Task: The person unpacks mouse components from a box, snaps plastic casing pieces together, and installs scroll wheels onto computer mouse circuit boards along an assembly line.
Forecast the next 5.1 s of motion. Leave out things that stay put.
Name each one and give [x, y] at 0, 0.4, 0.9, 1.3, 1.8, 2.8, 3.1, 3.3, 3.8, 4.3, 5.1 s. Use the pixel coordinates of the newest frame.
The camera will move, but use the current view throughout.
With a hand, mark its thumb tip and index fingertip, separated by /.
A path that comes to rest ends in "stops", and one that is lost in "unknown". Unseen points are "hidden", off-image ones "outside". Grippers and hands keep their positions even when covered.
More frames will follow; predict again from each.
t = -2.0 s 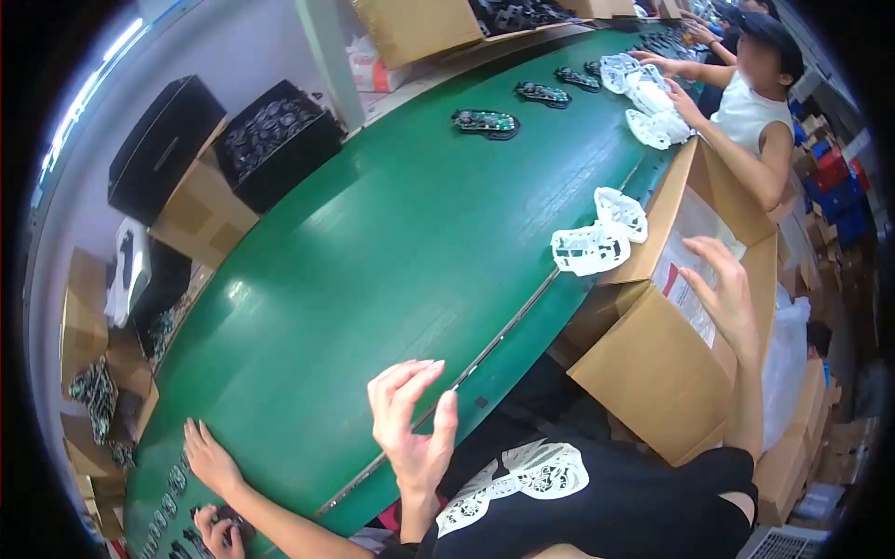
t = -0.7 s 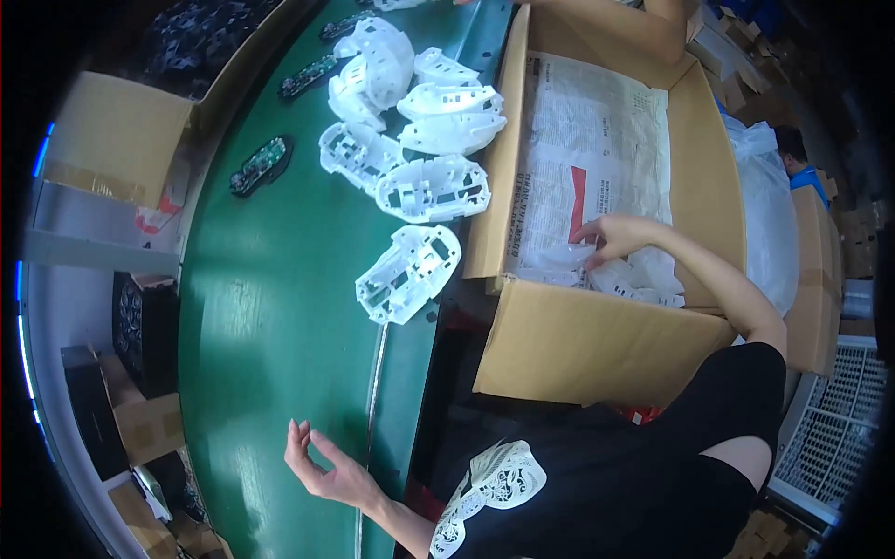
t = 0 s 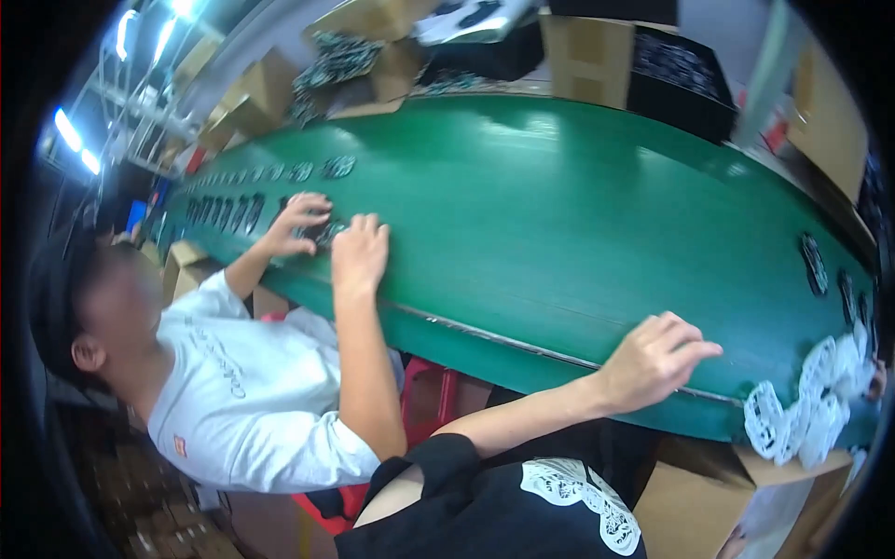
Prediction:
newspaper sheet: [766, 520] [779, 520] [761, 554] outside outside [519, 408] [619, 446] [643, 461] [687, 454] [637, 453] [743, 382]
white plastic mouse shell: hidden hidden hidden hidden hidden hidden hidden hidden hidden [814, 411] [793, 297]
left hand: [688, 360]/[711, 349] [687, 352]/[707, 336] [670, 347]/[697, 329] [673, 344]/[701, 323] [689, 528]/[814, 422] [329, 220]/[338, 196] [504, 330]/[480, 224] [643, 425]/[688, 339] [648, 478]/[702, 418] [623, 445]/[672, 412] [727, 390]/[756, 338]
right hand: [743, 512]/[747, 517] [792, 545]/[794, 547] unknown

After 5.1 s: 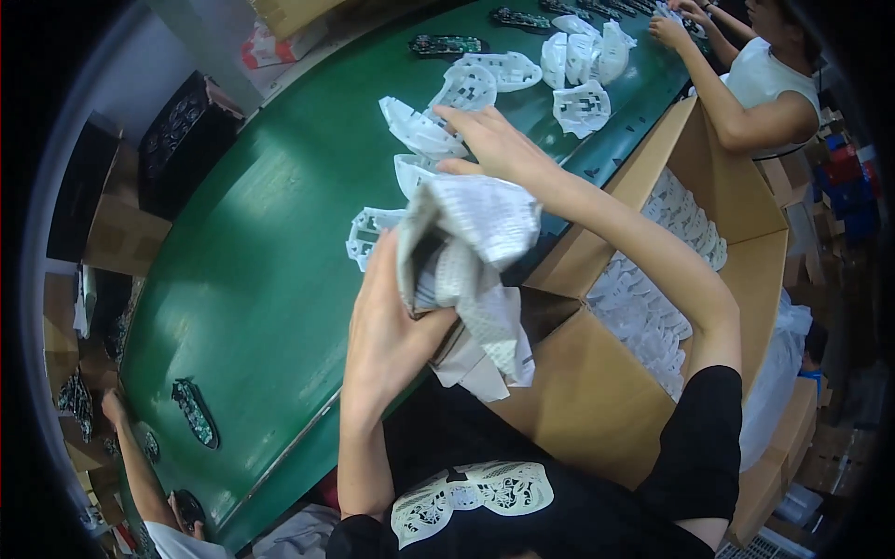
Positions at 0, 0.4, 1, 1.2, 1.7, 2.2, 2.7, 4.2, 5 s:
newspaper sheet: [468, 266] [314, 301] [451, 416] [444, 440] [467, 384] [518, 356] hidden hidden hidden
open cardboard box of white shells: [643, 300] [643, 300] [643, 300] [643, 300] [611, 285] [614, 262] [622, 221] [644, 217] [664, 326]
white plastic mouse shell: [422, 129] [433, 109] stops
white plastic mouse shell: [580, 108] [576, 95] [512, 98] stops
left hand: [449, 309]/[415, 230] [334, 350]/[300, 309] [417, 443]/[388, 380] [408, 461]/[399, 411] [427, 407]/[418, 370] [487, 382]/[489, 349] [197, 487]/[201, 472] [234, 333]/[228, 323] [456, 434]/[465, 420]
right hand: [442, 169]/[440, 108] [555, 142]/[561, 95] [600, 236]/[576, 222] [593, 251]/[586, 224] [618, 249]/[589, 237] [629, 261]/[611, 252] [600, 262]/[588, 251] [577, 285]/[575, 269] [554, 250]/[528, 246]

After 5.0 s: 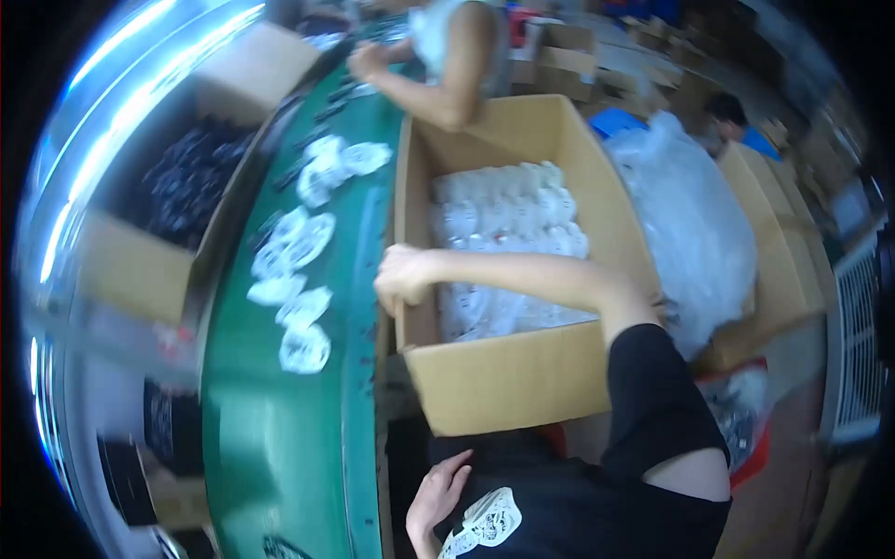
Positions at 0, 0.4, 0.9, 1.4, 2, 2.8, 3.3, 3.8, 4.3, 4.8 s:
open cardboard box of white shells: [517, 266] [496, 282] [487, 302] [450, 219] stops
white plastic mouse shell: [305, 307] [305, 307] [305, 307] [297, 305] [263, 467] [256, 493] [255, 484] [220, 507] [219, 513] [215, 529]
black mouse button cover: hidden hidden hidden hidden hidden hidden [158, 181] [194, 504] [211, 505] [241, 518]
left hand: [463, 470]/[465, 455] outside/[358, 556] outside outside [320, 475]/[251, 449] [281, 497]/[266, 500] [284, 486]/[266, 490] [252, 503]/[229, 500] [262, 512]/[225, 499] [259, 547]/[234, 520]
right hand: [408, 300]/[393, 313] [430, 282]/[411, 299] [440, 281]/[405, 289] [346, 295]/[312, 281] [294, 448]/[278, 444] [186, 216]/[185, 205] [155, 196]/[157, 184] [211, 499]/[191, 513] [237, 511]/[223, 529] [268, 524]/[254, 544]

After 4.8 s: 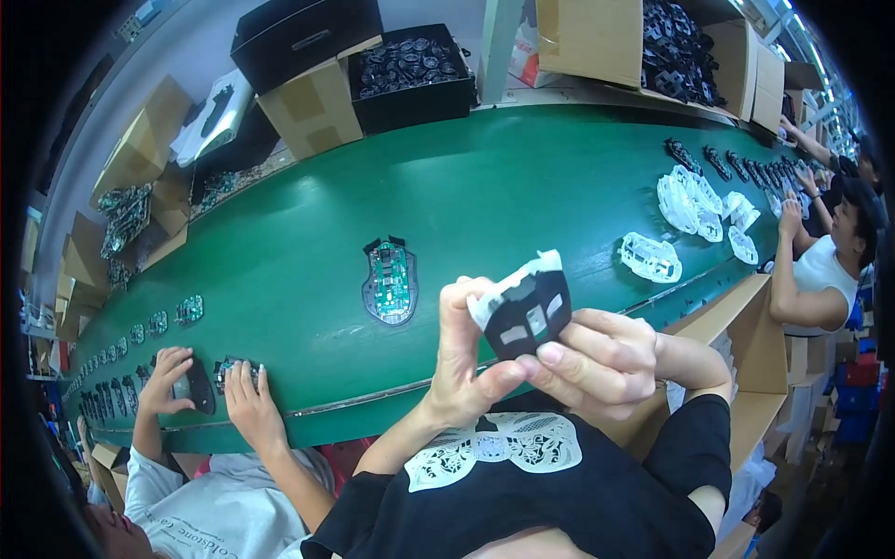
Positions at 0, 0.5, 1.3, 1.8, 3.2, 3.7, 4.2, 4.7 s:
white plastic mouse shell: [517, 296] [530, 323] [518, 308] [515, 311] [499, 318] [524, 299] [517, 316] [505, 314]
black mouse button cover: [529, 316] [546, 343] [535, 332] [531, 339] [503, 316] [534, 295] [520, 315] [509, 312]
left hand: [519, 370]/[484, 282] [532, 386]/[506, 314] [541, 355]/[505, 295] [541, 365]/[502, 289] [481, 315]/[470, 292] [511, 336]/[492, 257] [503, 358]/[487, 275] [489, 348]/[482, 285]
right hand: [532, 352]/[516, 360] [546, 354]/[562, 281] [529, 353]/[547, 310] [550, 347]/[554, 327] [512, 351]/[504, 290] [538, 341]/[529, 248] [524, 349]/[527, 256] [515, 343]/[516, 272]

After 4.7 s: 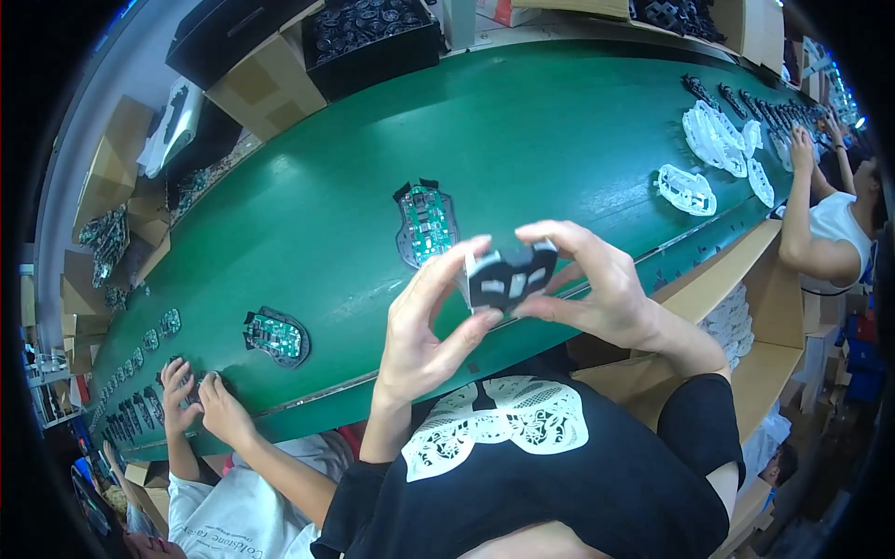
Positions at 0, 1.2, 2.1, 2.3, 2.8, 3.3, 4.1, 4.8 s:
white plastic mouse shell: [506, 277] [464, 297] [477, 303] [493, 289] [583, 114] [640, 107] [637, 154] [652, 194]
black mouse button cover: [510, 277] [516, 337] [482, 322] [478, 275] [580, 107] [632, 94] [632, 150] [642, 189]
left hand: [490, 320]/[474, 246] [490, 344]/[491, 336] [472, 352]/[444, 310] [453, 292]/[446, 242] [455, 257]/[438, 210] [377, 262]/[375, 242] [422, 287]/[423, 272] [410, 291]/[412, 266]
right hand: [520, 313]/[513, 228] [502, 355]/[494, 302] [512, 315]/[504, 278] [519, 286]/[510, 225] [574, 156]/[589, 90] [630, 118]/[630, 81] [642, 171]/[633, 132] [679, 218]/[673, 184]

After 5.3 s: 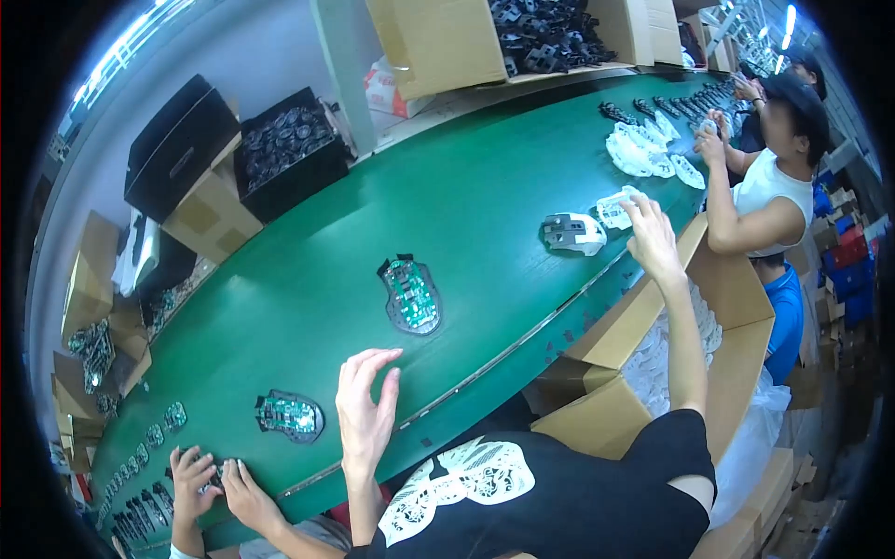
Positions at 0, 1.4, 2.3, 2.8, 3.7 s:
white plastic mouse shell: [620, 208] [397, 333] [403, 309] [421, 338] [433, 353]
black mouse button cover: hidden [539, 61] [456, 314] [464, 344] [438, 367]
left hand: [393, 375]/[392, 355] [361, 327]/[365, 302] [392, 333]/[377, 296] [412, 364]/[405, 310] [428, 387]/[407, 350]
right hand: [634, 233]/[619, 201] [524, 64]/[542, 51] [484, 304]/[461, 302] [482, 348]/[466, 344] [464, 367]/[460, 334]

